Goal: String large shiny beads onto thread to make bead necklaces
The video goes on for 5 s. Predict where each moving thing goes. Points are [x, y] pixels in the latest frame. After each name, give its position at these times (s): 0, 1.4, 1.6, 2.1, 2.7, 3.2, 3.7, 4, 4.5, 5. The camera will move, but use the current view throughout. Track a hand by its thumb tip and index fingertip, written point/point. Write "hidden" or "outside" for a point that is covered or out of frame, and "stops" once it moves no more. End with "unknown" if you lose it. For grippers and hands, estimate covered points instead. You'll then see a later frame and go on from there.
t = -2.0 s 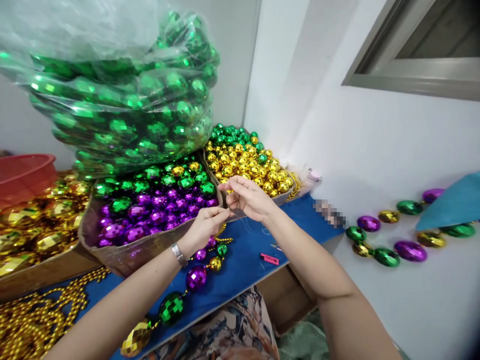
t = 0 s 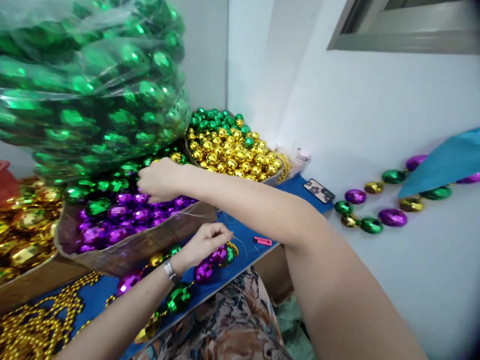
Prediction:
green, purple and gold bead necklace: [186, 278] [176, 278] [176, 276] [176, 275] [177, 275] [175, 276] [175, 274] [173, 271] [170, 263] [163, 261]
left hand: [234, 235]/[227, 244] [202, 228]/[196, 194] [200, 226]/[174, 192] [200, 230]/[190, 204] [199, 225]/[183, 194] [196, 225]/[194, 203] [171, 230]/[173, 240] [169, 217]/[173, 225] [171, 208]/[174, 221] [166, 193]/[168, 204]

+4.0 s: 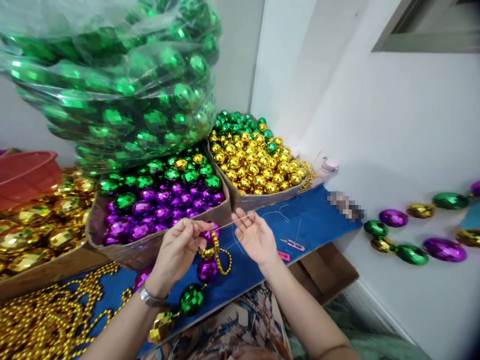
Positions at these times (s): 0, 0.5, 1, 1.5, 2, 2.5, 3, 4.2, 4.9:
green, purple and gold bead necklace: [195, 282] [195, 276] [192, 275] [195, 271] [210, 277] [207, 279] [202, 282] [197, 289] [197, 284]
left hand: [194, 223]/[197, 231] [199, 215]/[200, 228] [201, 202]/[201, 214] [197, 186]/[198, 200] [224, 211]/[221, 222] [212, 216]/[210, 224] [222, 229]/[217, 241] [220, 251]/[221, 258] [205, 253]/[207, 261]
right hand: [251, 212]/[250, 218] [235, 212]/[236, 217] [226, 213]/[240, 221] [235, 196]/[249, 207] [233, 227]/[243, 225] [232, 245]/[227, 232] [229, 236]/[227, 234] [221, 241]/[220, 247] [216, 241]/[219, 245]

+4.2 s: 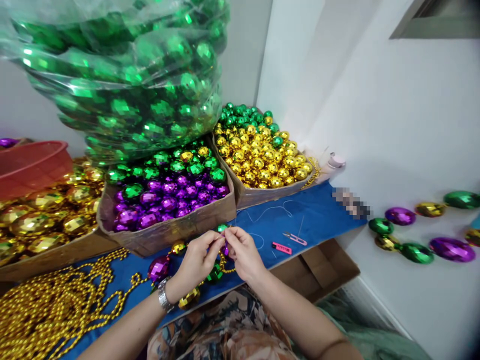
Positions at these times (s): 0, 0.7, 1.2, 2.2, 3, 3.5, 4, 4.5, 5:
left hand: [224, 241]/[225, 247] [211, 241]/[212, 249] [208, 238]/[213, 242] [201, 233]/[201, 244] [181, 227]/[185, 241] [218, 233]/[221, 236] [197, 226]/[201, 236] [196, 225]/[200, 235] [203, 227]/[206, 235]
right hand: [225, 231]/[224, 237] [221, 231]/[224, 235] [218, 226]/[218, 231] [225, 226]/[225, 231] [249, 213]/[253, 222] [210, 202]/[206, 206] [210, 234]/[207, 236] [207, 237]/[208, 240] [198, 240]/[196, 235]

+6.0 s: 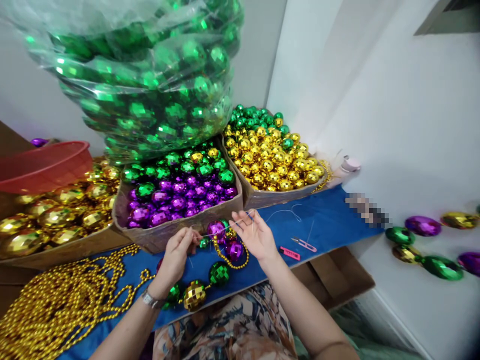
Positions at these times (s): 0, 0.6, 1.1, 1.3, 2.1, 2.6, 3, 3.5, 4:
pink thread snips: [305, 244] [305, 244] [305, 244] [305, 244] [301, 241] [257, 239] [251, 236] [294, 233] [295, 236]
pink lighter: [290, 254] [290, 254] [290, 254] [290, 254] [290, 254] [290, 254] [290, 254] [289, 250] [262, 239]
short white thread offcut: hidden hidden hidden hidden hidden hidden hidden [241, 220] [252, 222]
left hand: [195, 229]/[194, 242] [206, 238]/[208, 249] [236, 247]/[239, 238] [239, 248]/[239, 225] [245, 253]/[248, 235] [244, 251]/[248, 229] [246, 253]/[250, 230] [243, 249]/[243, 219] [252, 256]/[252, 220]
right hand: [253, 212]/[251, 215] [228, 239]/[228, 231] [234, 219]/[233, 228] [254, 199]/[250, 207] [302, 241]/[304, 240] [260, 239]/[254, 239] [256, 234]/[251, 238] [287, 246]/[287, 240] [255, 245]/[255, 243]

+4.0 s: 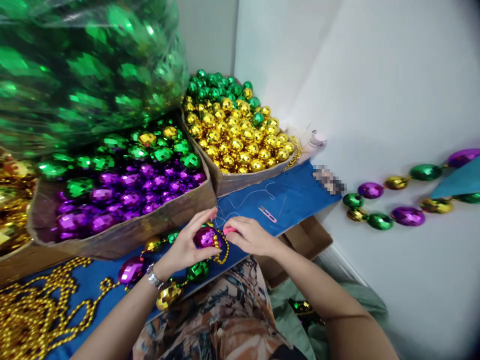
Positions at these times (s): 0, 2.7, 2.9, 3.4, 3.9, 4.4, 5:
green, purple and gold bead necklace: [186, 268] [346, 339] [298, 319] stops
pink lighter: [229, 231] [250, 233] stops
long strand of small gold beads: [34, 312] [34, 312] [34, 312] [34, 312] [34, 312] outside outside
long white thread: [247, 196] [247, 196] [247, 196] [247, 196] [198, 228] [196, 221] [192, 231]
short white thread offcut: [218, 213] [184, 223] [196, 257] [176, 284] [158, 322] stops
left hand: [220, 250]/[218, 211] [162, 265]/[168, 240] [162, 295]/[169, 284] [133, 319]/[140, 315] unknown
right hand: [224, 237]/[225, 234] [404, 357]/outside [298, 281]/[292, 274] [182, 288]/[184, 285] [211, 226]/[214, 228] [193, 238]/[194, 242] [172, 294]/[180, 294]

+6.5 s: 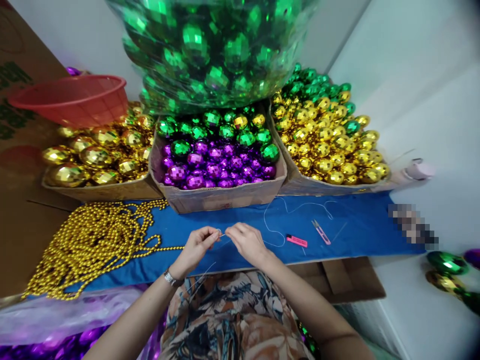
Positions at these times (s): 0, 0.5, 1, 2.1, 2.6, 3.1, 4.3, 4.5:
long strand of small gold beads: [96, 243] [92, 243] [91, 247] [13, 274] [161, 237] [173, 236] [123, 244] [132, 242]
long white thread: [266, 220] [266, 218] [266, 219] [266, 222] [266, 214] [259, 210] [263, 218] [265, 216]
left hand: [221, 233]/[221, 237] [221, 235]/[221, 238] [222, 233]/[223, 235] [175, 231]/[177, 232] [199, 267]/[203, 263] [203, 264]/[202, 257] [196, 261]/[197, 262] [195, 263]/[195, 265]
right hand: [228, 235]/[226, 235] [223, 237]/[220, 234] [226, 228]/[226, 231] [274, 194]/[289, 205] [305, 240]/[308, 242] [308, 248]/[311, 251] stops

